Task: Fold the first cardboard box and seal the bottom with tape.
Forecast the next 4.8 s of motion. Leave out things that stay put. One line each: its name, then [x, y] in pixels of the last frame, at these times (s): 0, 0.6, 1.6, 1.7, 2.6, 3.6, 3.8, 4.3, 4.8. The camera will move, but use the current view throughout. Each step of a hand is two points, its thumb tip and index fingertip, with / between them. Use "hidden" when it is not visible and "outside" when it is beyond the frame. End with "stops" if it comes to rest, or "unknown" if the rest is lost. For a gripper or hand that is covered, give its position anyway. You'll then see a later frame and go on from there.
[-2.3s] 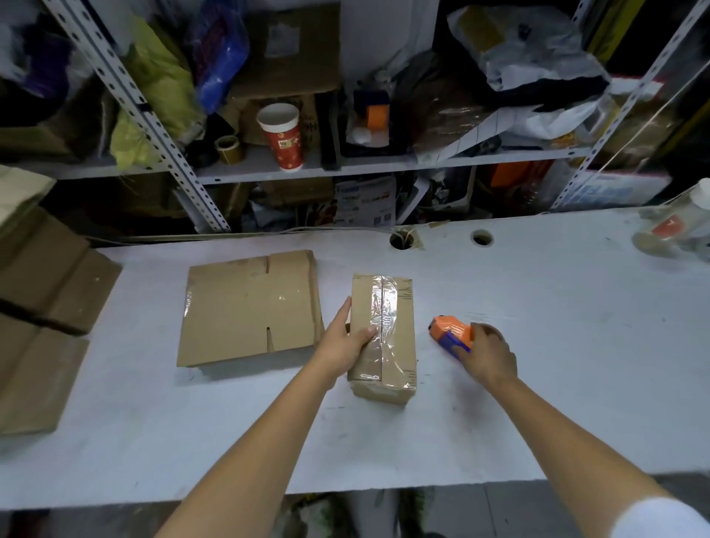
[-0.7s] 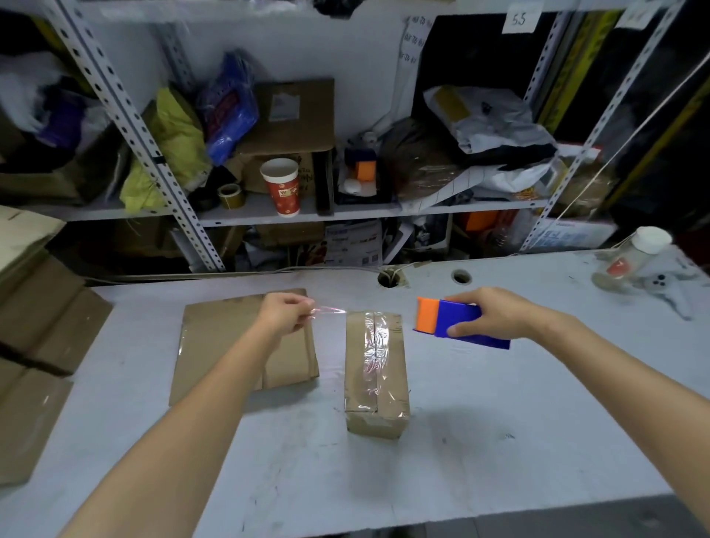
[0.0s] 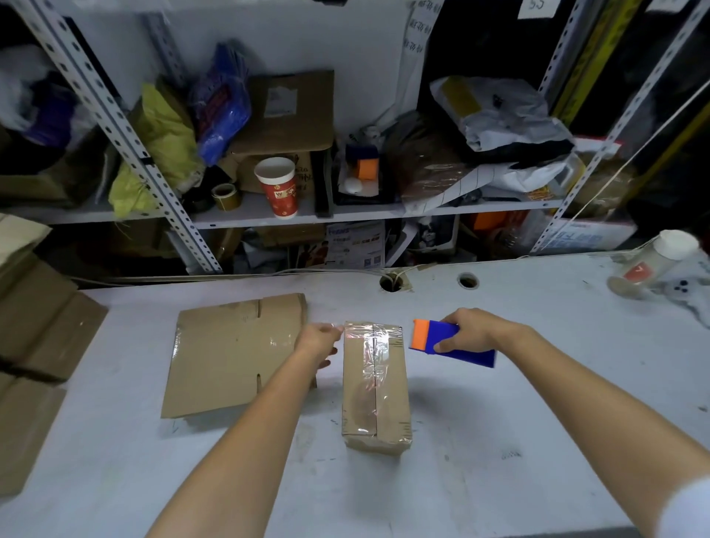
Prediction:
small brown cardboard box: [375, 386] [369, 385] [369, 387] [368, 388] [345, 317] [361, 317] [358, 314] [358, 324] [346, 333]
orange and blue tape dispenser: [451, 342] [432, 340] [448, 396] [454, 400] stops
left hand: [342, 324]/[337, 330] [356, 348]/[351, 333] [359, 351]/[357, 344] [358, 351]/[356, 346] [327, 291]/[324, 275] [320, 277]/[336, 272] [324, 278]/[332, 267] [351, 290]/[328, 271] [336, 298]/[327, 282]
right hand: [434, 347]/[443, 325] [413, 347]/[427, 325] [460, 405]/[462, 379] [454, 386]/[460, 375] [367, 289]/[375, 267] [393, 281]/[375, 290] [385, 283]/[372, 291] [378, 288]/[371, 294] [359, 305]/[371, 292]

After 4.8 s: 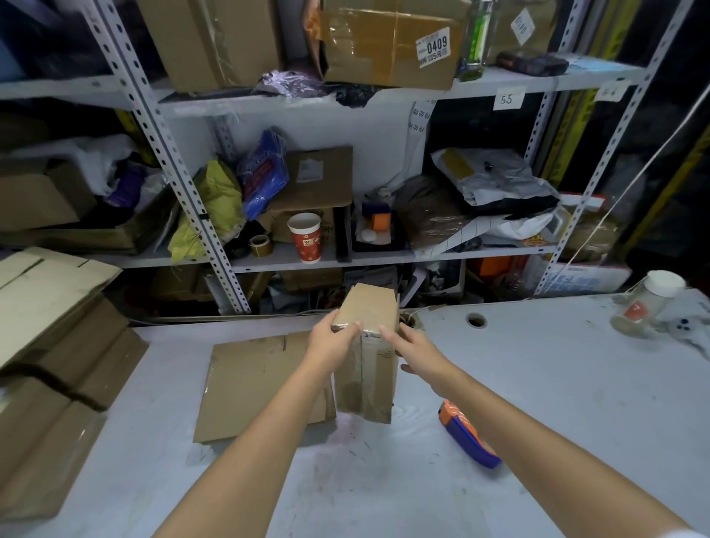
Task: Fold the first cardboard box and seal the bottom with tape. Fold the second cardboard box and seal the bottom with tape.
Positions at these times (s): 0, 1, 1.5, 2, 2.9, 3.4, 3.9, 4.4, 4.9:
small brown cardboard box: [366, 353] [369, 339] [373, 340] [369, 335] [417, 331] [478, 315] [486, 308] stops
left hand: [358, 321]/[350, 309] [351, 356]/[348, 318] [344, 332]/[314, 326] [341, 356]/[324, 334] [394, 309]/[371, 293] [467, 298]/[449, 284] [477, 294]/[456, 278] [466, 301]/[453, 296] [408, 363]/[407, 357]
right hand: [377, 324]/[387, 318] [402, 307]/[400, 321] [408, 329]/[404, 330] [389, 316]/[400, 303] [452, 308]/[460, 295] [504, 299]/[516, 283] [517, 294]/[529, 281] [538, 297]/[543, 296] [505, 365]/[506, 361]

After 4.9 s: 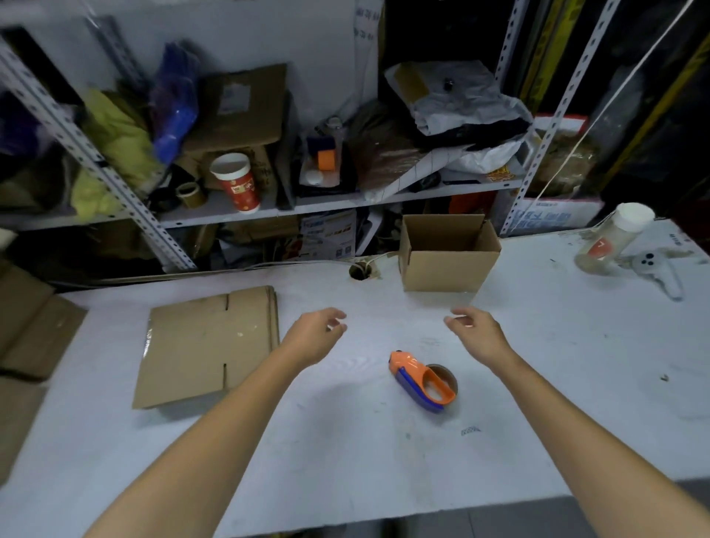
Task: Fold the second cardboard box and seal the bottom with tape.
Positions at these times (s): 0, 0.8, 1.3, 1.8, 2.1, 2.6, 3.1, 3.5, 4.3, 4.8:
small brown cardboard box: [206, 345] [206, 345] [203, 346] [174, 331] [201, 337] [291, 361] [317, 373] [317, 374] [324, 379] [328, 380]
left hand: [343, 323]/[344, 315] [132, 418]/[142, 406] [150, 361]/[144, 357] [134, 339]/[126, 316] [161, 336]/[147, 294] [241, 338]/[251, 348] [285, 379]/[259, 351] [270, 327]/[267, 342] [287, 364]/[290, 350] [288, 365]/[291, 354]
right hand: [446, 319]/[451, 313] [239, 401]/[256, 384] [222, 343]/[249, 333] [163, 353]/[204, 313] [212, 372]/[259, 288] [315, 367]/[326, 327] [340, 375]/[367, 330] [336, 378]/[365, 332] [359, 347]/[378, 329] [393, 348]/[394, 353]

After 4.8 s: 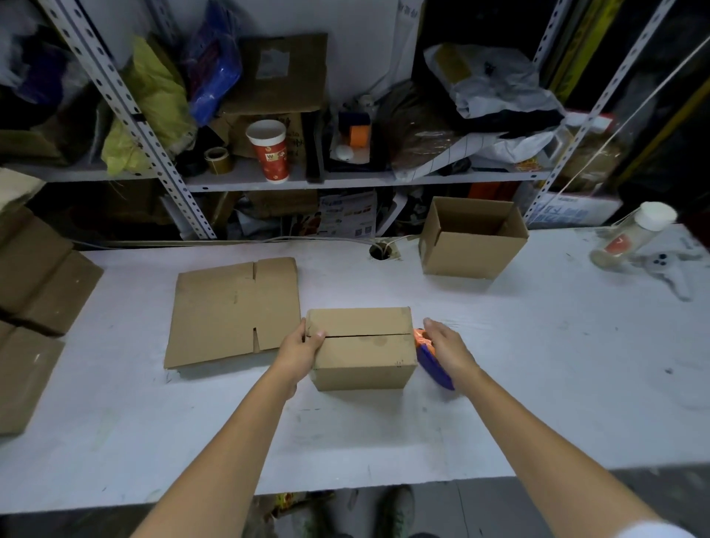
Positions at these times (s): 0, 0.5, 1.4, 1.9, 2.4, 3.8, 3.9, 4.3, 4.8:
small brown cardboard box: [362, 347] [362, 345] [403, 352] [403, 350] [403, 350] [403, 350] [403, 350] [407, 347] [408, 347]
orange and blue tape dispenser: [436, 359] [441, 351] [416, 317] [415, 318] [407, 323] [397, 324] [396, 324] [428, 327] [538, 353]
left hand: [323, 330]/[323, 321] [322, 330]/[316, 322] [365, 323]/[351, 310] [363, 300]/[366, 297] [348, 313]/[352, 312] [355, 323]/[351, 322] [356, 323]/[351, 323] [362, 320]/[357, 315] [371, 317]/[366, 313]
right hand: [425, 322]/[421, 328] [434, 358]/[450, 335] [407, 319]/[399, 300] [409, 322]/[397, 299] [397, 328]/[387, 301] [373, 331]/[377, 304] [376, 331]/[381, 305] [402, 332]/[410, 308] [512, 356]/[519, 343]

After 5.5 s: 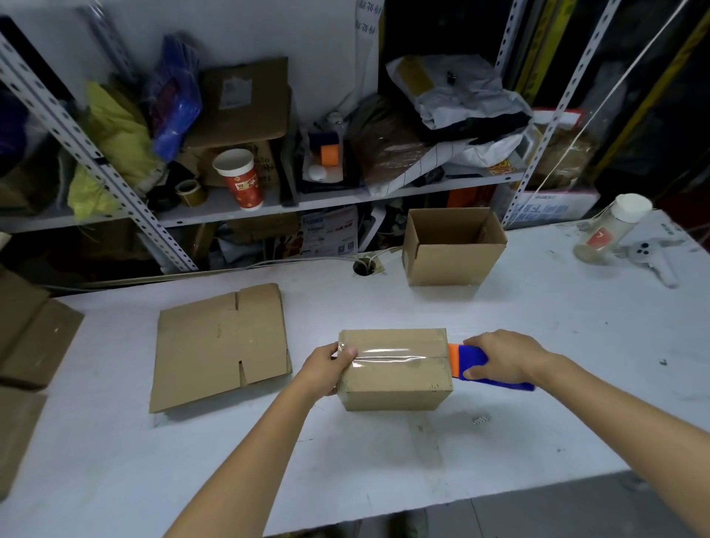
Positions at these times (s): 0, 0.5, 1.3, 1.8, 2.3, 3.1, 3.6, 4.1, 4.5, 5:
small brown cardboard box: [395, 368] [391, 368] [349, 368] [350, 367] [350, 367] [348, 361] [347, 363] [335, 367] [317, 337] [311, 328]
orange and blue tape dispenser: [489, 366] [497, 371] [381, 342] [360, 328] [419, 294] [398, 318] [433, 371] [418, 409] stops
left hand: [354, 346]/[357, 350] [389, 351]/[381, 323] [335, 313]/[319, 301] [321, 308]/[327, 311] [306, 305]/[302, 305] [339, 327]/[332, 317] [333, 332]/[330, 320] [316, 333]/[313, 320] [289, 298]/[293, 296] [294, 292]/[290, 284]
right hand: [467, 371]/[469, 351] [476, 369]/[482, 346] [379, 344]/[369, 305] [354, 332]/[351, 294] [404, 304]/[410, 282] [383, 326]/[396, 308] [428, 386]/[427, 359] [332, 321]/[351, 295] [319, 304]/[339, 269] [324, 285]/[322, 270]

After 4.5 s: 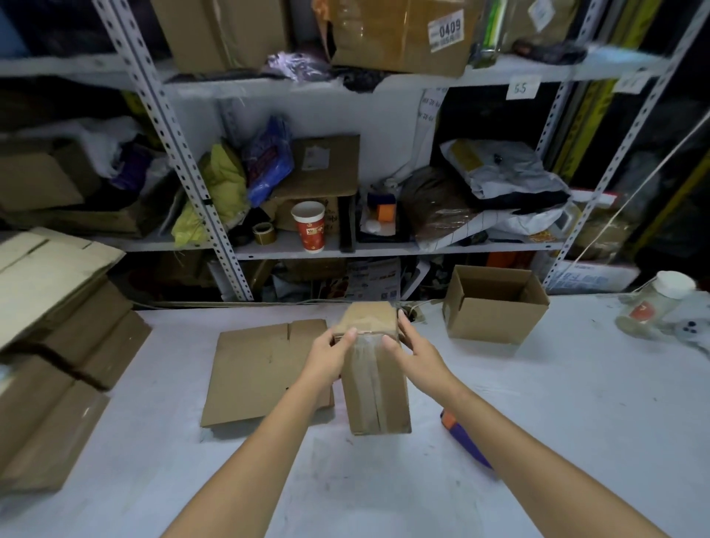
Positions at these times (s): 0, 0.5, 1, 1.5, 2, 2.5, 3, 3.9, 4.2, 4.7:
small brown cardboard box: [373, 367] [370, 357] [373, 354] [376, 340] [369, 339] [374, 336] [381, 349] [400, 368] [399, 364] [393, 409]
left hand: [355, 327]/[356, 327] [362, 321]/[357, 315] [372, 323]/[367, 312] [354, 311]/[356, 302] [361, 319]/[358, 305] [370, 307]/[348, 291] [368, 356]/[364, 317] [369, 350]/[378, 329] [380, 349]/[357, 320] [383, 401]/[371, 376]
right hand: [383, 335]/[398, 308] [388, 319]/[385, 306] [388, 310]/[381, 326] [403, 317]/[393, 316] [394, 322]/[382, 317] [387, 321]/[404, 295] [391, 334]/[419, 299] [391, 372]/[399, 337] [399, 359]/[408, 357] [399, 394]/[401, 379]

